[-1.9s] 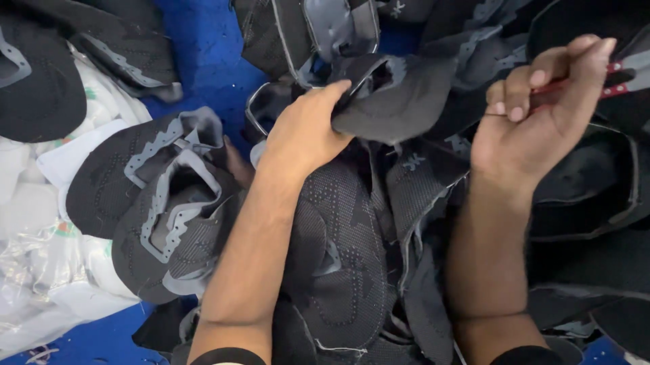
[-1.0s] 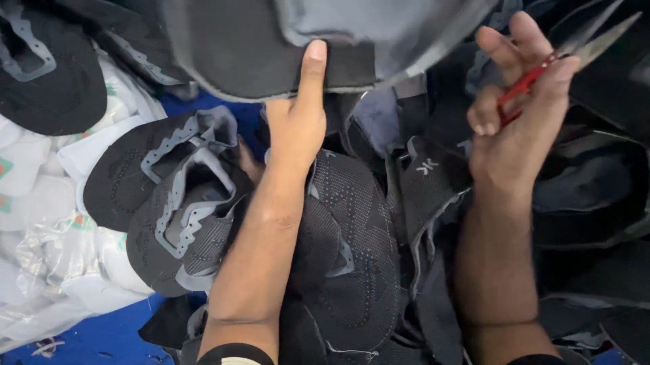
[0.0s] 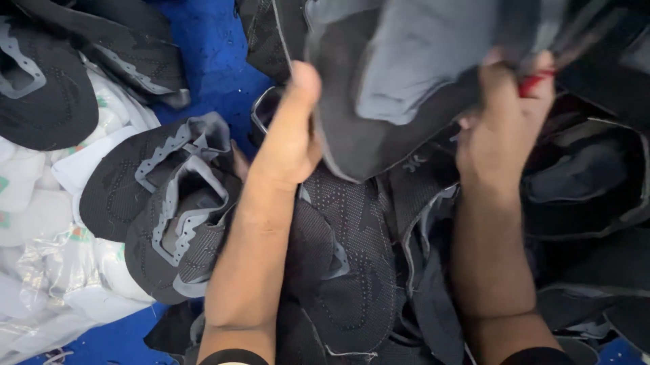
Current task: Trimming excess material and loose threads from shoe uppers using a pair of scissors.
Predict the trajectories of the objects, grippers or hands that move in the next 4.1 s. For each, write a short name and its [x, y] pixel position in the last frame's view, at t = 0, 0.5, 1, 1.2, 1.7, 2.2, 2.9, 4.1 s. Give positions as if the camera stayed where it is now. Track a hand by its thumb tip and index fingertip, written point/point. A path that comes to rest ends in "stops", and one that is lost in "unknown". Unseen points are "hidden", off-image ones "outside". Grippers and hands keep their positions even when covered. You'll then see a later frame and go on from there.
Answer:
red-handled thread snips: [550, 63] [535, 63] [471, 106] [403, 90] [392, 109] [396, 109] [520, 89] [416, 95]
black knit shoe upper with grey tongue: [406, 71] [389, 74] [322, 68] [325, 65] [356, 82] [357, 77] [396, 81] [322, 83]
left hand: [303, 72]/[343, 54] [351, 90]/[357, 61] [312, 58]/[297, 48] [308, 60]/[307, 54] [329, 70]/[327, 59] [329, 68]/[343, 80] [337, 94]/[336, 63] [276, 69]/[276, 49]
right hand: [500, 60]/[508, 58] [483, 62]/[493, 33] [486, 107]/[461, 81] [385, 102]/[410, 103] [379, 121]/[396, 116] [378, 125]/[397, 115] [469, 78]/[482, 84] [415, 106]/[418, 109]

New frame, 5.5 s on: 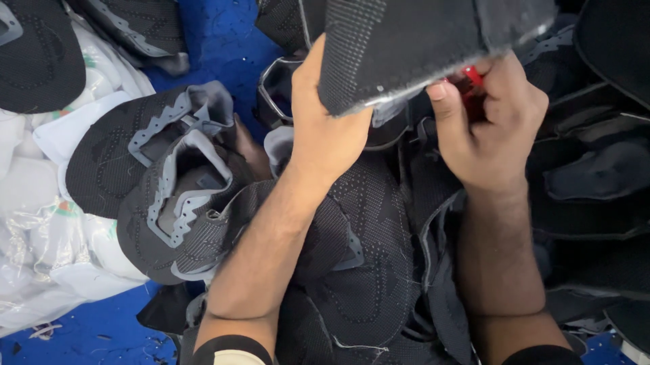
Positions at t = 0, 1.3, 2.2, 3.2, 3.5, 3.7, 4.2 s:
red-handled thread snips: [467, 81] hidden [424, 66] [451, 131] [460, 88] [465, 61] [445, 94]
black knit shoe upper with grey tongue: [416, 51] [438, 60] [236, 38] [361, 37] [365, 44] [359, 50] [365, 76]
left hand: [378, 72]/[371, 53] [375, 91]/[378, 95] [179, 50]/[197, 2] [312, 30]/[339, 9] [334, 39]/[322, 4] [338, 47]/[329, 11] [329, 64]/[331, 28]
right hand: [429, 81]/[455, 75] [442, 90]/[443, 87] [405, 94]/[427, 90] [395, 158]/[405, 123] [527, 74]/[486, 75] [450, 64]/[468, 71] [425, 106]/[443, 93]

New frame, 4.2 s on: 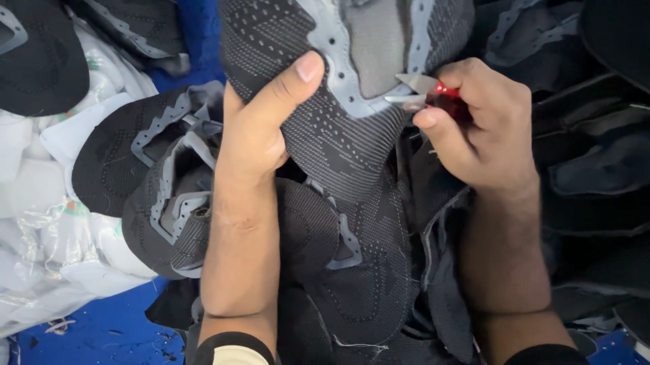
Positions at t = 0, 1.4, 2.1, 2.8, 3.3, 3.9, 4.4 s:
red-handled thread snips: [435, 93] [587, 73] [531, 61] [487, 95] [483, 88] [466, 88] [492, 80]
black knit shoe upper with grey tongue: [350, 79] [354, 49] [387, 75] [385, 53] [373, 59] [370, 63] [373, 50]
left hand: [311, 69]/[314, 31] [351, 70]/[348, 34] [293, 52]/[350, 35] [320, 56]/[316, 33] [342, 62]/[365, 47] [333, 48]/[359, 32] [320, 36]/[377, 12]
right hand: [415, 107]/[434, 92] [607, 59]/[594, 31] [496, 52]/[504, 6] [432, 86]/[452, 70] [436, 88]/[452, 88] [426, 88]/[445, 100] [458, 98]/[461, 102]

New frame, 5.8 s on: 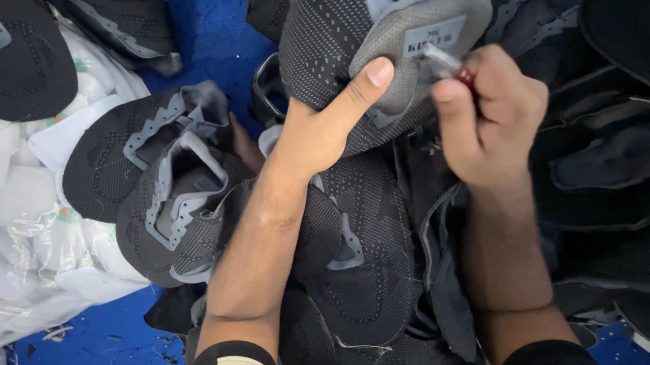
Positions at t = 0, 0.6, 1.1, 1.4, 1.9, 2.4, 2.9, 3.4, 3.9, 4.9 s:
red-handled thread snips: [455, 70] [437, 70] [455, 64] [442, 72] [568, 92] [549, 96] [549, 78] [542, 15] [626, 90] [599, 52]
black knit shoe upper with grey tongue: [376, 63] [348, 67] [346, 67] [356, 63] [412, 61] [390, 49] [392, 55] [413, 86] [452, 78] [441, 81]
left hand: [379, 74]/[384, 48] [329, 41]/[345, 17] [324, 35]/[340, 15] [366, 62]/[359, 27] [418, 111]/[415, 66] [363, 79]/[372, 51] [348, 71]/[372, 49] [295, 56]/[362, 22] [345, 33]/[396, 23] [372, 54]/[382, 18]
right hand: [432, 84]/[456, 80] [409, 83]/[438, 85] [440, 71]/[467, 72] [418, 92]/[438, 90] [476, 74]/[503, 37] [460, 88]/[516, 28] [493, 77]/[506, 27] [587, 29]/outside [532, 91]/[600, 53] [561, 45]/[547, 35]

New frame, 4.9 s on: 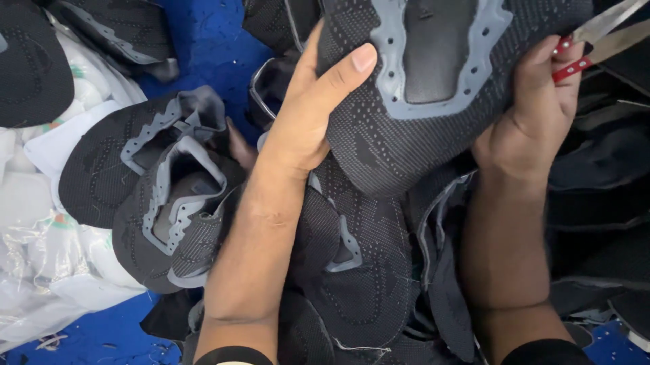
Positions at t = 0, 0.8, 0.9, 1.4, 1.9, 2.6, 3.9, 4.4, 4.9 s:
red-handled thread snips: [584, 49] [558, 62] [560, 60] [525, 25] [466, 42] [448, 100] [479, 48] [543, 14] outside
black knit shoe upper with grey tongue: [432, 81] [403, 92] [406, 92] [367, 67] [333, 66] [341, 54] [372, 50] [418, 15] outside
left hand: [362, 54]/[371, 19] [336, 61]/[352, 27] [342, 56]/[349, 17] [331, 56]/[331, 26] [369, 80]/[371, 43] [343, 59]/[336, 37] [326, 72]/[362, 92] [337, 56]/[339, 9] [314, 67]/[317, 64]
right hand: [547, 43]/[534, 34] [512, 77]/[487, 35] [522, 82]/[485, 56] [507, 41]/[487, 37] [453, 65]/[472, 44] [384, 145]/[462, 17] [438, 57]/[436, 71] [528, 20]/[528, 30] outside

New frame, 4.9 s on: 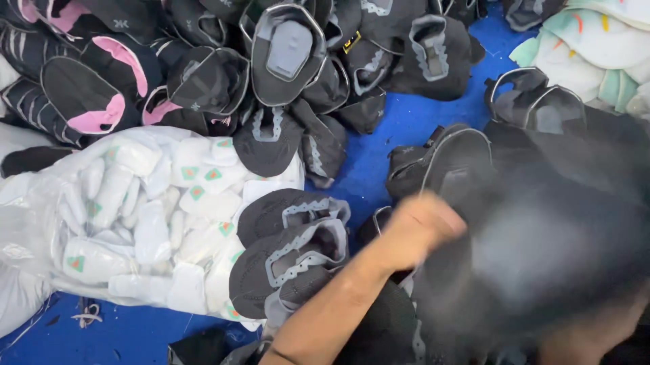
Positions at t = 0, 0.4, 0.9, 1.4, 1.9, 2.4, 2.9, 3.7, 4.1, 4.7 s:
red-handled thread snips: outside outside [634, 278] [600, 260] [515, 278] [598, 296] [606, 282] [544, 282] [536, 299] [520, 246]
black knit shoe upper with grey tongue: [538, 243] [584, 264] outside stops
black knit shoe upper with grey tongue: [447, 167] [447, 167] [463, 174] [518, 219] [491, 203] [505, 220] [499, 200] [515, 210] [510, 216] [445, 171]
left hand: [454, 233]/[452, 233] [449, 177]/[433, 154] [426, 203]/[416, 206] [469, 243]/[482, 228] [473, 225]/[469, 217] [462, 216]/[475, 217] [430, 201]/[421, 194] [442, 214]/[431, 167] [456, 247]/[467, 199] [409, 186]/[409, 180]
right hand: [641, 279]/[609, 276] outside/[642, 276] [628, 264]/[601, 264] [600, 259]/[562, 236] [487, 269]/[502, 257] [547, 274]/[575, 282] [583, 266]/[569, 271] [525, 258]/[520, 270] [538, 265]/[548, 293] [525, 246]/[528, 250]

